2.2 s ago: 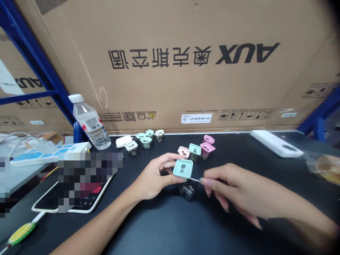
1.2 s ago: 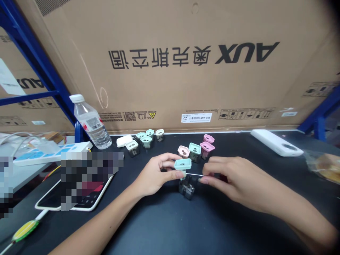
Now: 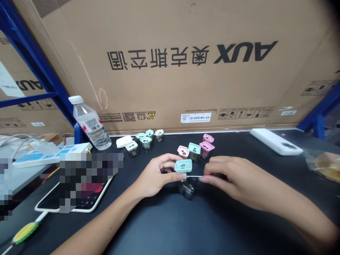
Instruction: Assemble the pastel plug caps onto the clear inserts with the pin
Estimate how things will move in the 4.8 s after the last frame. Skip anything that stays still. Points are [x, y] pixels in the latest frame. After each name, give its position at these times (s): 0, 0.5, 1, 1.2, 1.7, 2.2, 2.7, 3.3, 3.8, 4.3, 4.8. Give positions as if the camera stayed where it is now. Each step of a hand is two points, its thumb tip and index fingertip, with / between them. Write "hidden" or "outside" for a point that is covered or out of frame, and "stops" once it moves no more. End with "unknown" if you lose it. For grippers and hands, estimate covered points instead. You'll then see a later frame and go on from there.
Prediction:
mint green square cap: [183, 166] [183, 166] [179, 159] [182, 165] [181, 175] [183, 170] [186, 169] [186, 174] [190, 180] [194, 178] [194, 180]
thin metal pin: [194, 176] [196, 174] [200, 153] [192, 166] [195, 178] hidden hidden hidden [199, 190] [192, 175] [195, 177]
clear smoky plastic insert: [186, 191] [186, 191] [186, 191] [186, 191] [186, 191] [186, 191] [186, 191] [183, 181] [180, 173] [183, 174] [183, 178]
left hand: [187, 178]/[184, 163] [187, 178]/[184, 163] [179, 164]/[182, 147] [183, 170]/[185, 152] [182, 166]/[188, 160] [185, 165]/[188, 150] [184, 169]/[180, 165] [181, 167]/[174, 171] [180, 171]/[176, 178] [184, 174]/[177, 176] [187, 178]/[178, 183]
right hand: [203, 178]/[212, 187] [202, 178]/[216, 187] [204, 161]/[202, 167] [199, 170]/[194, 177] [186, 186]/[195, 195] [185, 185]/[189, 187] [189, 181]/[200, 189] [189, 184]/[187, 156] [195, 183]/[188, 166] [190, 186]/[192, 184] [191, 191]/[193, 183]

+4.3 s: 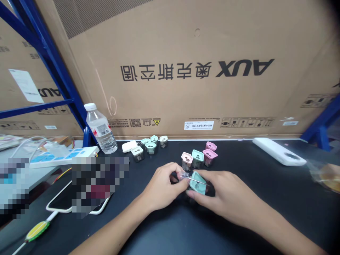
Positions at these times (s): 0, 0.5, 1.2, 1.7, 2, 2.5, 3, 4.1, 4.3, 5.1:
mint green square cap: [198, 183] [198, 186] [196, 188] [195, 174] [195, 169] [199, 166] stops
cream square cap: [137, 151] [137, 151] [137, 151] [137, 151] [140, 152] [144, 155] [179, 181] [163, 166] [164, 166] [166, 167]
thin metal pin: [197, 181] [199, 183] [197, 185] [199, 178] [195, 175] [202, 170] [191, 194] [189, 181] [187, 183] [185, 176]
clear smoky plastic insert: [187, 180] [187, 184] [190, 183] [191, 183] [192, 178] [196, 173] hidden [195, 174] stops
clear smoky plastic insert: [139, 157] [139, 157] [139, 157] [139, 157] hidden hidden hidden [182, 190] [183, 193] [182, 197]
left hand: [189, 179]/[182, 182] [192, 184]/[183, 189] [187, 183]/[186, 184] [170, 164]/[170, 163] [150, 154]/[150, 145] [148, 160]/[144, 152] [194, 195]/[181, 179] [176, 179]/[172, 161] [175, 182]/[174, 160] [173, 185]/[178, 161]
right hand: [194, 191]/[196, 190] [196, 196]/[197, 189] [193, 200]/[197, 194] [196, 182]/[199, 171] [201, 177]/[204, 176] [202, 172]/[206, 170] [191, 199]/[183, 184] [182, 199]/[180, 181] [182, 203]/[187, 196] [190, 180]/[200, 197]

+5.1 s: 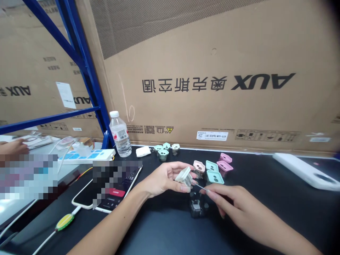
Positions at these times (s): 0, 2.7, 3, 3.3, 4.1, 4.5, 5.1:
cream square cap: [184, 176] [194, 186] [193, 185] [194, 186] [194, 185] [192, 177] [194, 178]
thin metal pin: [201, 187] [209, 193] [210, 194] [211, 194] [209, 193] [206, 190] [204, 189]
left hand: [190, 195]/[194, 171] [204, 207]/[203, 183] [203, 208]/[203, 184] [204, 211]/[204, 183] [204, 207]/[204, 181] [200, 189]/[202, 176] [199, 186]/[203, 175]
right hand: [207, 192]/[217, 211] [214, 195]/[217, 205] unknown

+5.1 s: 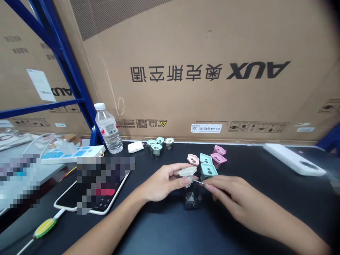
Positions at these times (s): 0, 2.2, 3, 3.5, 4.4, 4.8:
cream square cap: [188, 173] [193, 175] [191, 174] [192, 177] [196, 179] [195, 176]
thin metal pin: [198, 182] [203, 185] [201, 183] [199, 186] [203, 188] [201, 184]
left hand: [193, 180]/[197, 169] [202, 188]/[201, 179] [193, 177]/[200, 170] [197, 182]/[201, 174] [201, 184]/[204, 179] [198, 179]/[198, 189]
right hand: [209, 189]/[202, 194] [210, 194]/[202, 194] [212, 188]/[203, 190] [210, 189]/[206, 196] [212, 193]/[216, 206] [211, 187]/[213, 195]

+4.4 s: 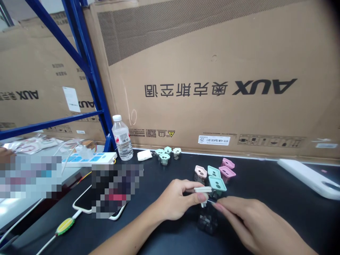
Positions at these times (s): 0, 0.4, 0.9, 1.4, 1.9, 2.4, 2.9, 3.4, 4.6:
thin metal pin: [211, 202] [208, 197] [210, 202] [212, 205] [211, 204] [212, 201] [212, 203] [212, 203] [217, 190]
left hand: [208, 196]/[211, 193] [205, 191]/[205, 202] [208, 198]/[209, 196] [210, 200]/[212, 195] [210, 202]/[212, 194] [207, 197]/[209, 192] [207, 199]/[210, 194] [207, 199]/[210, 193] [207, 199]/[206, 184]
right hand: [219, 208]/[224, 222] [218, 201]/[221, 210] [220, 204]/[218, 207] [221, 205]/[225, 213] [221, 206]/[225, 213] [225, 205]/[227, 215] [222, 206]/[229, 215] [223, 205]/[230, 216] [227, 197]/[222, 200]

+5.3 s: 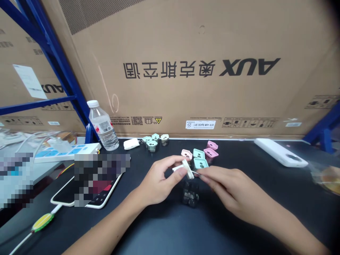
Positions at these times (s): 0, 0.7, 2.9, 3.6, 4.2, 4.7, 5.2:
cream square cap: [186, 169] [190, 178] [189, 178] [187, 169] [197, 179] [197, 180] [190, 171]
left hand: [186, 170]/[190, 161] [191, 174]/[194, 177] [191, 172]/[192, 175] [188, 167]/[193, 168] [195, 176]/[201, 165] [192, 174]/[204, 171] [190, 171]/[196, 163]
right hand: [205, 179]/[195, 181] [194, 190]/[192, 191] unknown

